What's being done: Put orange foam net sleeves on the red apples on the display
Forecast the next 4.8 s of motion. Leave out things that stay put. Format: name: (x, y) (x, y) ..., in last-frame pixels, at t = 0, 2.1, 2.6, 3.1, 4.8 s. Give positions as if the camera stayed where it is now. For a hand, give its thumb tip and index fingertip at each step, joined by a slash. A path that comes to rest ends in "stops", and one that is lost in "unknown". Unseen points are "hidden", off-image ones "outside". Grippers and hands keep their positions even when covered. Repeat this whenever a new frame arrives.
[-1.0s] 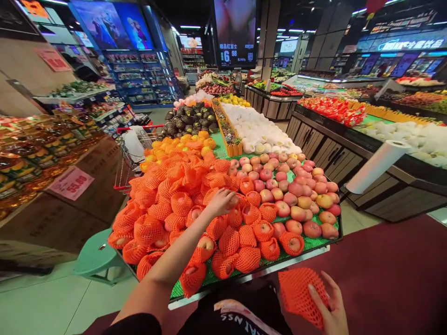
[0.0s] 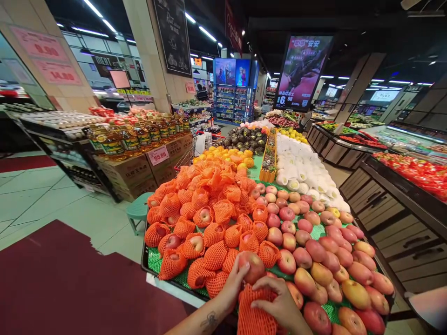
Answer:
orange foam net sleeve: (256, 312) (241, 290) (224, 264) (229, 268) hidden
red apple: (251, 266) (236, 284) (234, 265) (237, 268) hidden
left hand: (249, 265)/(251, 255) (226, 297)/(238, 283) (214, 270)/(228, 253) (215, 282)/(230, 253) (204, 218)/(200, 220)

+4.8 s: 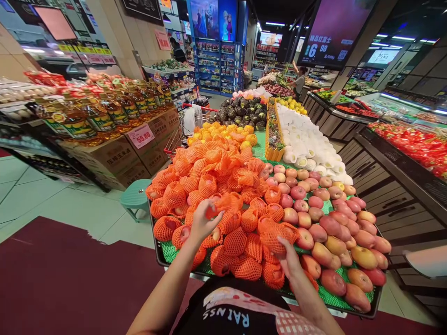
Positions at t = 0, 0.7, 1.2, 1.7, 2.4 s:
orange foam net sleeve: (225, 204) (227, 253) (255, 301) outside outside
left hand: (223, 210)/(218, 212) (222, 257)/(213, 252) (246, 271)/(243, 271) (312, 293)/(302, 290) outside

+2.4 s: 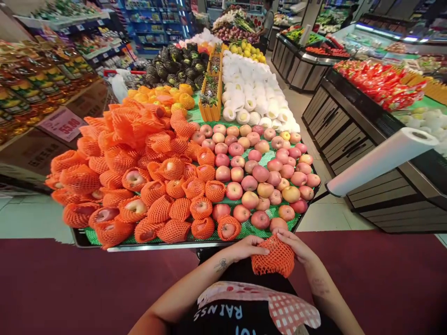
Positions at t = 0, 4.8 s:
left hand: (270, 252)/(270, 252) (199, 221)/(207, 213)

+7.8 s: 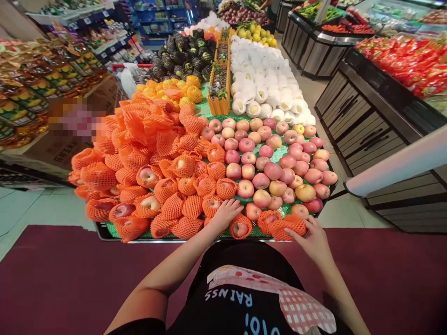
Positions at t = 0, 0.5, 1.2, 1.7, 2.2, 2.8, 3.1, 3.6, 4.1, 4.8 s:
orange foam net sleeve: (284, 229) (311, 211) (270, 211) (196, 236) (188, 233) (190, 198) (186, 202) (167, 230) (169, 231) (206, 231)
red apple: (253, 211) (253, 211) (202, 198) (189, 199) (189, 199) (193, 196) (189, 202) (172, 221) (171, 224) (208, 226)
left hand: (236, 213)/(243, 208) (234, 212)/(243, 203) (206, 201)/(192, 188) (194, 229)/(206, 218) unknown
right hand: (286, 228)/(292, 224) (303, 211)/(306, 210) (269, 213)/(275, 204) (206, 233)/(206, 223) (205, 207)/(204, 209) (196, 187)/(203, 189) (195, 190)/(199, 192) (172, 203)/(179, 202) (172, 227)/(180, 223) (215, 230)/(219, 225)

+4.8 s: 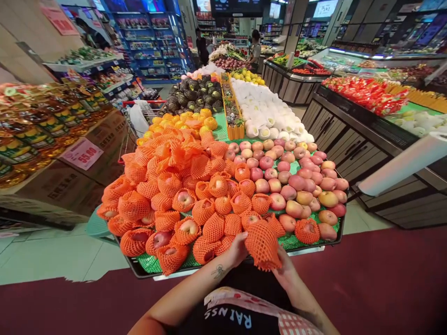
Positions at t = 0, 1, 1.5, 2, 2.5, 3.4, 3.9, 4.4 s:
orange foam net sleeve: (263, 245) (297, 248) (295, 245) (277, 239) (282, 240) (282, 240) hidden hidden
red apple: (261, 240) (297, 248) (295, 245) (277, 239) (282, 240) (282, 240) hidden hidden
orange foam net sleeve: hidden hidden hidden hidden hidden (204, 165) (283, 256) (306, 253)
right hand: (273, 242)/(270, 238) (291, 255)/(296, 236) (293, 252)/(291, 233) (275, 248)/(271, 227) (288, 242)/(294, 221) (286, 252)/(288, 239) (291, 258)/(285, 243) unknown

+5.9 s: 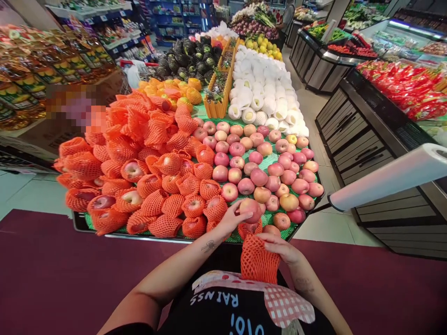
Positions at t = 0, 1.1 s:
orange foam net sleeve: (259, 260) (211, 235)
red apple: (249, 210) (201, 231)
left hand: (254, 214)/(251, 201) (195, 245)/(213, 216)
right hand: (262, 243)/(252, 239) (193, 210)/(205, 214)

